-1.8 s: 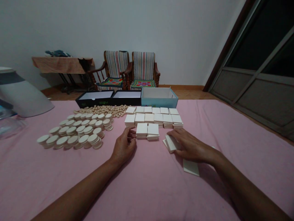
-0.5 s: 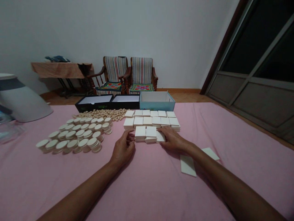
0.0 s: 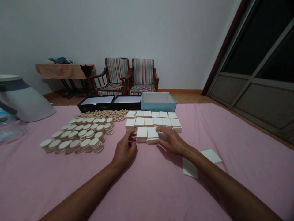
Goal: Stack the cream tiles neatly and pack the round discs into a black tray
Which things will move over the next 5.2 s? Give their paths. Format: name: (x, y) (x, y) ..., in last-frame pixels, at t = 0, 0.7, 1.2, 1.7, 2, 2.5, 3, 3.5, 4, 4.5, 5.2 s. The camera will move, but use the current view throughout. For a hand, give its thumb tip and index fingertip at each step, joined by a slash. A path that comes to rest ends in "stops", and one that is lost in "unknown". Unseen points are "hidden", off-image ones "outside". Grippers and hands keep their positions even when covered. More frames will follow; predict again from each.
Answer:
cream square tile: (190, 168) (190, 168) (188, 164) (161, 134) (161, 135) (161, 135) (161, 135) (161, 135) hidden hidden hidden
cream square tile: (211, 156) (211, 156) (211, 156) (211, 156) (211, 156) (207, 155) (177, 151) (167, 134) (162, 136) stops
left hand: (135, 143)/(136, 132) (135, 143)/(137, 132) (135, 143)/(137, 132) (135, 143)/(136, 132) (135, 143)/(137, 132) (135, 143)/(136, 132) (135, 143)/(136, 132) (135, 143)/(137, 132) (134, 144)/(137, 132) (132, 158)/(137, 161) (134, 159)/(137, 163)
right hand: (160, 140)/(155, 132) (161, 143)/(159, 132) (192, 172)/(184, 159) (164, 140)/(161, 130) (188, 145)/(184, 138) (211, 161)/(198, 151) (183, 156)/(175, 144) (170, 142)/(166, 131) (169, 131)/(170, 136) (155, 158)/(159, 162) (155, 158)/(158, 161)

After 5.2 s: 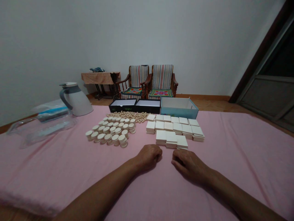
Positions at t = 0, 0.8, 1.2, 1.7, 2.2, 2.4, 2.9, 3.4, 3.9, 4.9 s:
left hand: (154, 158)/(157, 162) (157, 160)/(156, 164) (162, 161)/(159, 164) (164, 165)/(161, 167) (144, 174)/(144, 175) (130, 169)/(131, 172) (101, 163)/(102, 168) (97, 167)/(98, 169) (107, 167)/(104, 167) (111, 167)/(110, 165)
right hand: (175, 162)/(177, 165) (173, 161)/(176, 165) (174, 162)/(177, 166) (177, 161)/(177, 164) (181, 159)/(185, 162) (181, 158)/(184, 162) (165, 151)/(167, 154) (128, 134)/(133, 139) (140, 111)/(141, 110) (147, 110)/(147, 109)

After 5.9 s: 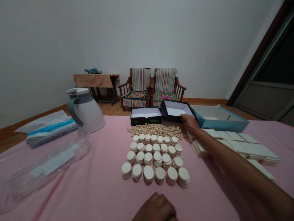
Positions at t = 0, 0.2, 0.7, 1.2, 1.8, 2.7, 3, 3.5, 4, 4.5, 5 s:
black tray with white lining: (177, 111) (177, 111) (176, 105) (192, 102) (251, 199) outside outside outside stops
left hand: (176, 217)/(173, 219) (177, 218)/(172, 218) (177, 218)/(173, 219) outside outside outside outside outside outside outside (172, 220)/outside
right hand: (182, 119)/(180, 119) (182, 119)/(180, 118) (183, 115)/(179, 114) (212, 123)/(205, 122) outside unknown

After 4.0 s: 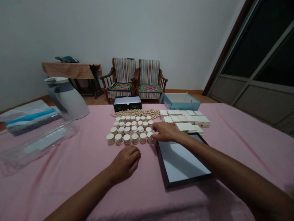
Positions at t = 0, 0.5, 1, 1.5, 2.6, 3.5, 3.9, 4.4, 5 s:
stack of round cream discs: (151, 123) (151, 123) (150, 123) (150, 124) (169, 150) (166, 150) (163, 147) (160, 145) (161, 144)
left hand: (138, 158)/(140, 161) (138, 157)/(140, 160) (137, 157)/(140, 159) (137, 157)/(140, 159) (138, 156)/(141, 158) (157, 164)/(155, 161) (159, 164)/(159, 159) (157, 164)/(158, 159) (144, 160)/(150, 160)
right hand: (154, 135)/(155, 131) (151, 126)/(150, 121) (149, 128)/(149, 123) (150, 129)/(149, 126) (173, 155)/(169, 150) (175, 158)/(174, 157) (169, 153)/(169, 155) (166, 151)/(165, 152) (154, 121)/(151, 115)

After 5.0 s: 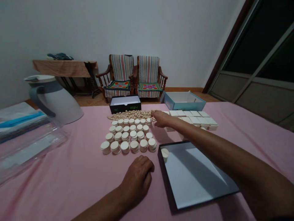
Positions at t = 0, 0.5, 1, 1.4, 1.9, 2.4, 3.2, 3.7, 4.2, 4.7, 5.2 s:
stack of round cream discs: (149, 121) (148, 122) (150, 121) (180, 138) (179, 158) (180, 157) (171, 152) stops
left hand: (146, 174)/(153, 174) (146, 174)/(153, 174) (146, 173)/(153, 173) (148, 172)/(154, 174) (148, 172)/(154, 174) (148, 172)/(155, 173) (152, 175)/(162, 171) (147, 174)/(155, 174) stops
right hand: (156, 124)/(152, 118) (149, 127)/(148, 123) (152, 125)/(151, 120) (182, 144)/(177, 138) (184, 165)/(178, 158) (187, 166)/(187, 166) (176, 161)/(176, 160) (167, 133)/(165, 132) (159, 137)/(154, 134) (156, 141)/(150, 137) (158, 136)/(157, 134)

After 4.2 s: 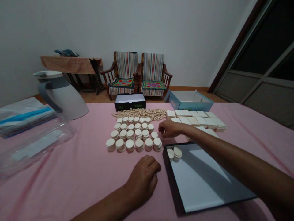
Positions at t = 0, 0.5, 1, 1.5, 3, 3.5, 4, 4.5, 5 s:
stack of round cream discs: (157, 144) (157, 144) (157, 144) (157, 143) (157, 144) (175, 133) (192, 158) (194, 158) (185, 152)
left hand: (152, 174)/(161, 173) (153, 173)/(161, 173) (152, 174)/(160, 173) (150, 171)/(156, 171) stops
right hand: (165, 136)/(160, 134) (161, 140)/(155, 136) (164, 136)/(163, 133) (157, 151)/(161, 141) (159, 152)/(158, 140) (176, 143)/(179, 138) (197, 167)/(196, 162) (200, 169)/(200, 162) (191, 160)/(190, 161)

